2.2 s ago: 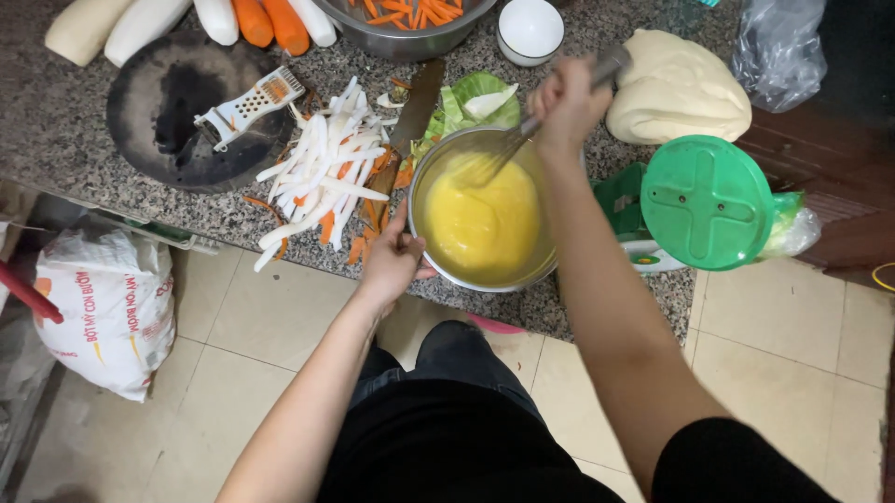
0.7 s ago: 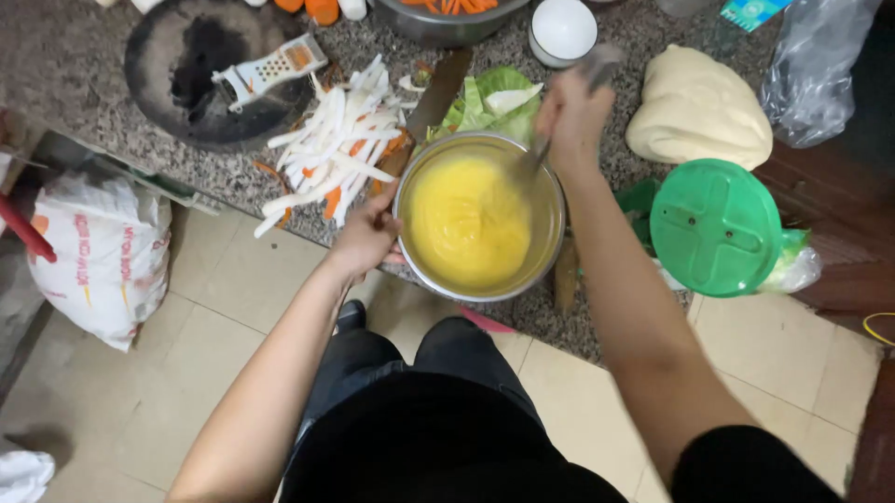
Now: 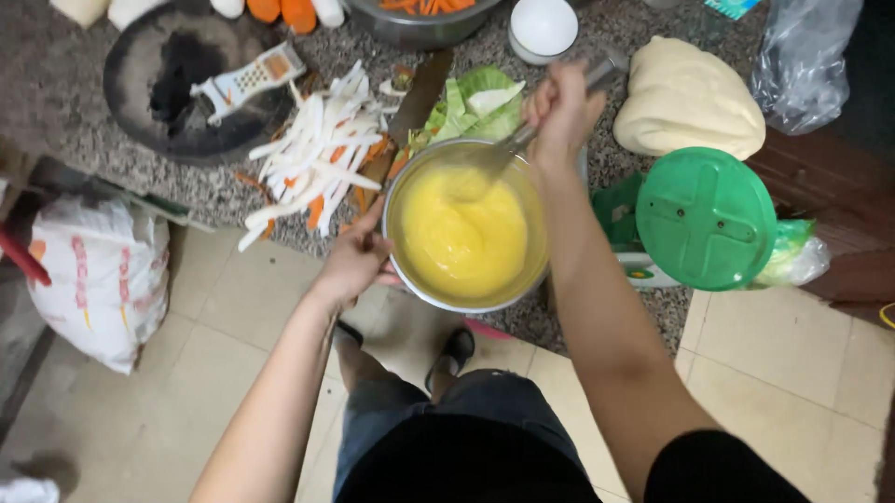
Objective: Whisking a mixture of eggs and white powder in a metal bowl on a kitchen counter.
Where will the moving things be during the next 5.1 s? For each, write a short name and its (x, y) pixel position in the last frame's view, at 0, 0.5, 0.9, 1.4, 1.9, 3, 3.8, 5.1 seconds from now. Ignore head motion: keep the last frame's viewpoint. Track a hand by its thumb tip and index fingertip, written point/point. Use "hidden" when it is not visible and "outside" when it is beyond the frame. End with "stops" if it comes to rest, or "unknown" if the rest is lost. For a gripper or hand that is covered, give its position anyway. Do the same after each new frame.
metal whisk: (520, 137) (523, 178) (533, 138) (513, 169) (501, 141) (487, 199) (525, 197) (520, 160)
left hand: (390, 245)/(384, 198) (387, 233)/(382, 188) (391, 232)/(390, 188) (388, 228)/(391, 181) (388, 223)/(390, 176) (393, 230)/(387, 188) (394, 218)/(388, 190) (367, 218)/(369, 181)
right hand: (556, 69)/(557, 85) (522, 104)/(532, 120) (575, 67)/(569, 76) (501, 107)/(503, 113) (543, 76)/(536, 93) (470, 148)/(488, 166) (579, 135)/(576, 170) (525, 91)/(526, 95)

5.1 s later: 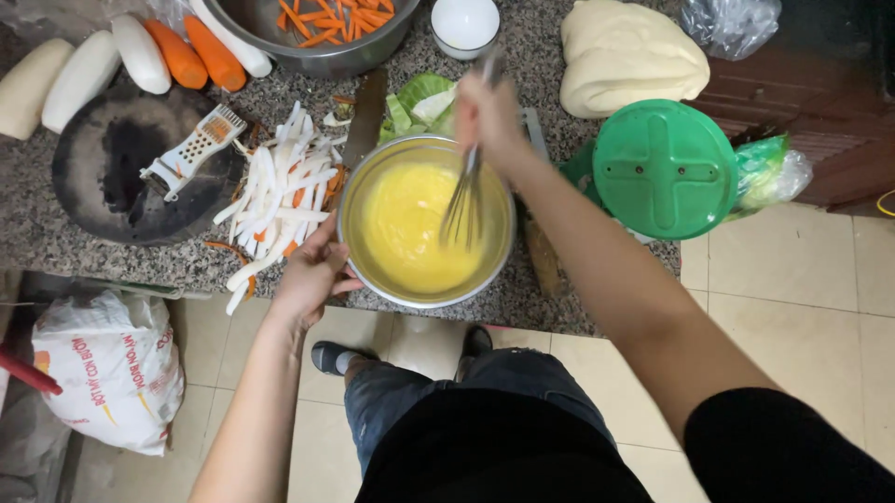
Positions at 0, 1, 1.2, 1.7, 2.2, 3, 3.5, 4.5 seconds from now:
metal whisk: (473, 156) (480, 130) (487, 151) (449, 142) (454, 168) (454, 149) (436, 148) (460, 167)
metal bowl of yellow egg mixture: (427, 222) (440, 220) (434, 217) (442, 215) (436, 222) (449, 218) (440, 218) (430, 217)
left hand: (343, 248)/(338, 213) (361, 249)/(352, 214) (351, 242)/(344, 210) (368, 243)/(358, 200) (354, 237)/(346, 201) (370, 239)/(365, 202) (361, 242)/(355, 207) (351, 246)/(342, 211)
right hand: (459, 90)/(461, 94) (504, 61)/(507, 89) (474, 86)/(478, 92) (466, 81)/(469, 105) (411, 116)/(427, 133) (412, 109)/(421, 126) (446, 85)/(450, 111) (479, 101)/(493, 125)

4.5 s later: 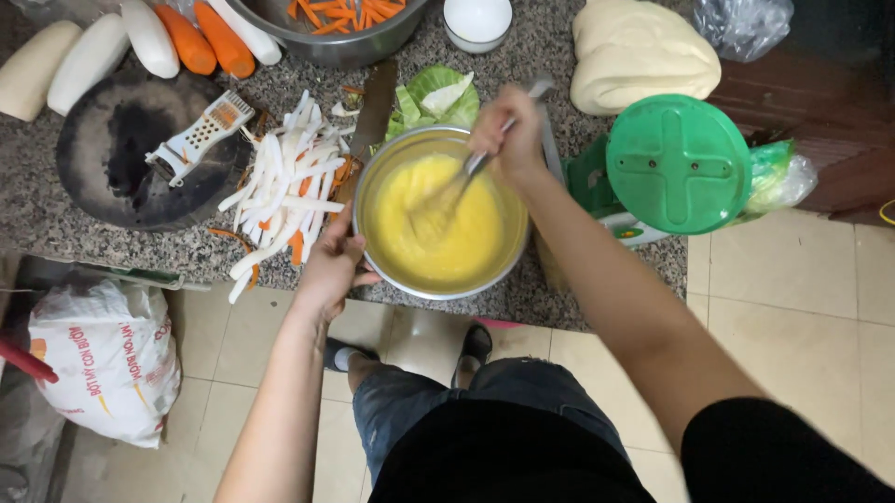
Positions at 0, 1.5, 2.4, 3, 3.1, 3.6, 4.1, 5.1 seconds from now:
metal whisk: (474, 163) (478, 170) (485, 172) (489, 156) (494, 170) (498, 161) (480, 184) (489, 145)
metal bowl of yellow egg mixture: (441, 212) (436, 216) (448, 216) (458, 223) (450, 220) (444, 229) (436, 222) (444, 226)
left hand: (361, 239)/(352, 203) (355, 245)/(348, 210) (371, 253)/(362, 215) (385, 263)/(358, 225) (381, 266)/(348, 229) (371, 268)/(355, 217) (362, 259)/(346, 215) (369, 260)/(356, 211)
right hand: (495, 98)/(508, 122) (466, 101)/(488, 122) (507, 100)/(521, 119) (468, 104)/(483, 87) (489, 110)/(497, 138) (502, 91)/(502, 111) (488, 114)/(506, 134) (536, 84)/(533, 109)

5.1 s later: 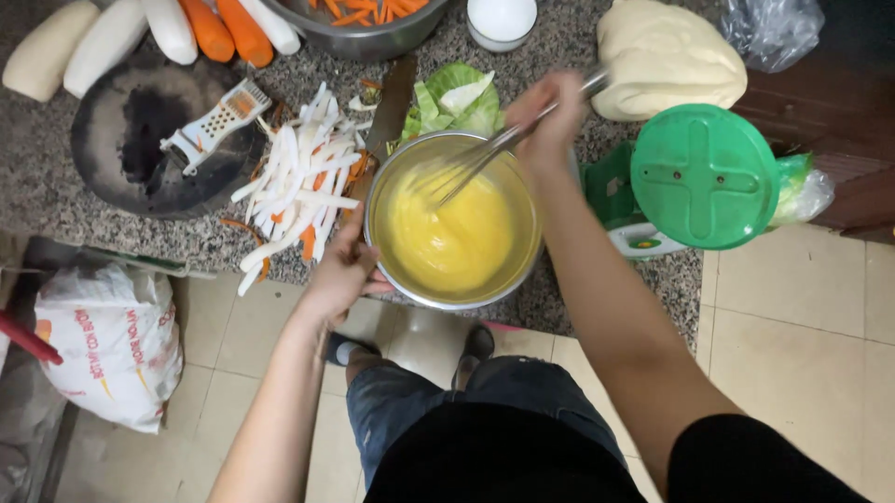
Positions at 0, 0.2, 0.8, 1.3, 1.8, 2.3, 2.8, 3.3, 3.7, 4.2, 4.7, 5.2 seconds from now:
metal whisk: (503, 140) (502, 172) (511, 135) (493, 168) (471, 139) (491, 148) (460, 156) (502, 127) (466, 123) (480, 176) (484, 135) (439, 148)
metal bowl of yellow egg mixture: (453, 221) (448, 213) (446, 208) (447, 214) (435, 208) (437, 224) (437, 210) (451, 212) (454, 205) (453, 217) (464, 222) (455, 193)
left hand: (376, 253)/(364, 202) (388, 272)/(355, 217) (370, 244)/(360, 209) (366, 240)/(354, 206) (360, 243)/(349, 206) (355, 246)/(345, 205) (359, 234)/(350, 193) (370, 230)/(359, 188) (372, 224)/(362, 190) (366, 228)/(359, 194) (381, 239)/(377, 196) (373, 223)/(367, 183)
right hand: (555, 78)/(551, 104) (500, 102)/(514, 126) (551, 63)/(551, 84) (496, 97)/(512, 118) (510, 75)/(504, 91) (473, 83)/(482, 94) (479, 86)/(490, 116) (500, 48)/(504, 73) (489, 50)/(493, 78) (454, 111)/(472, 126) (461, 70)/(458, 80) (449, 81)/(462, 100)

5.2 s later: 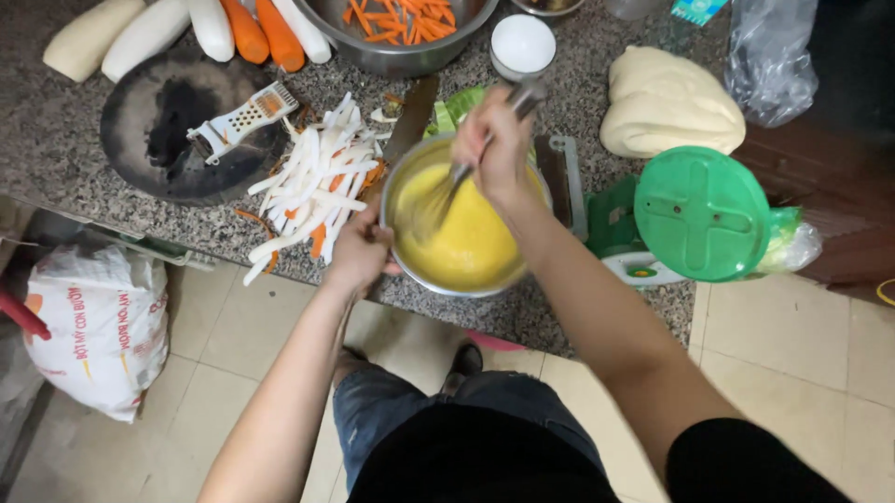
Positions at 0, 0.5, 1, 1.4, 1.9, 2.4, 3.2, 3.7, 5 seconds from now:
metal whisk: (460, 170) (485, 224) (571, 222) (539, 243) (504, 271) (528, 284) (446, 265) (424, 279) (469, 228)
metal bowl of yellow egg mixture: (466, 215) (463, 241) (470, 236) (477, 234) (479, 239) (468, 235) (464, 227) (461, 226) (468, 233)
left hand: (385, 235)/(383, 197) (380, 237)/(378, 205) (402, 258)/(386, 226) (406, 262)/(388, 221) (405, 259)/(391, 215) (393, 252)/(380, 211) (389, 250)/(373, 210) (379, 247)/(367, 210) (390, 245)/(374, 211)
right hand: (477, 112)/(487, 129) (486, 166)/(499, 178) (623, 167)/(623, 203) (534, 211)/(535, 228) (513, 283)/(518, 280) (527, 300)/(512, 299) (422, 305)/(412, 288) (392, 310)/(381, 306) (441, 220)/(446, 214)

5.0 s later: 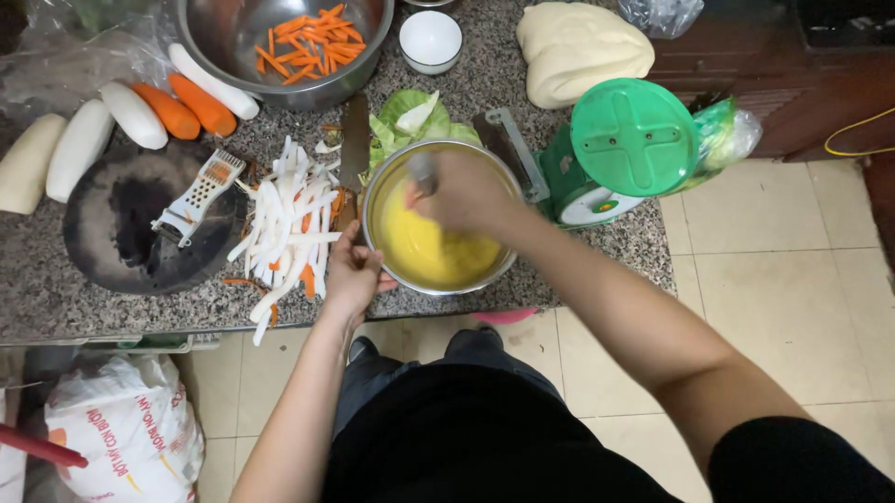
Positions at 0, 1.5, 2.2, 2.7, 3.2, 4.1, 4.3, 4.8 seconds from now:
metal whisk: (436, 207) (420, 252) (401, 217) (493, 191) (388, 202) (444, 127) (498, 168) (450, 193)
left hand: (374, 250)/(350, 225) (399, 263)/(357, 223) (402, 269)/(366, 231) (390, 272)/(359, 241) (383, 265)/(369, 224) (381, 268)/(356, 224) (382, 270)/(355, 233) (410, 272)/(363, 218)
right hand: (408, 208)/(411, 202) (405, 279)/(382, 279) (378, 241)/(395, 232) (469, 156)/(477, 148) (333, 156)/(356, 181) (445, 45)/(449, 53) (537, 80)/(541, 110) (408, 169)/(433, 154)

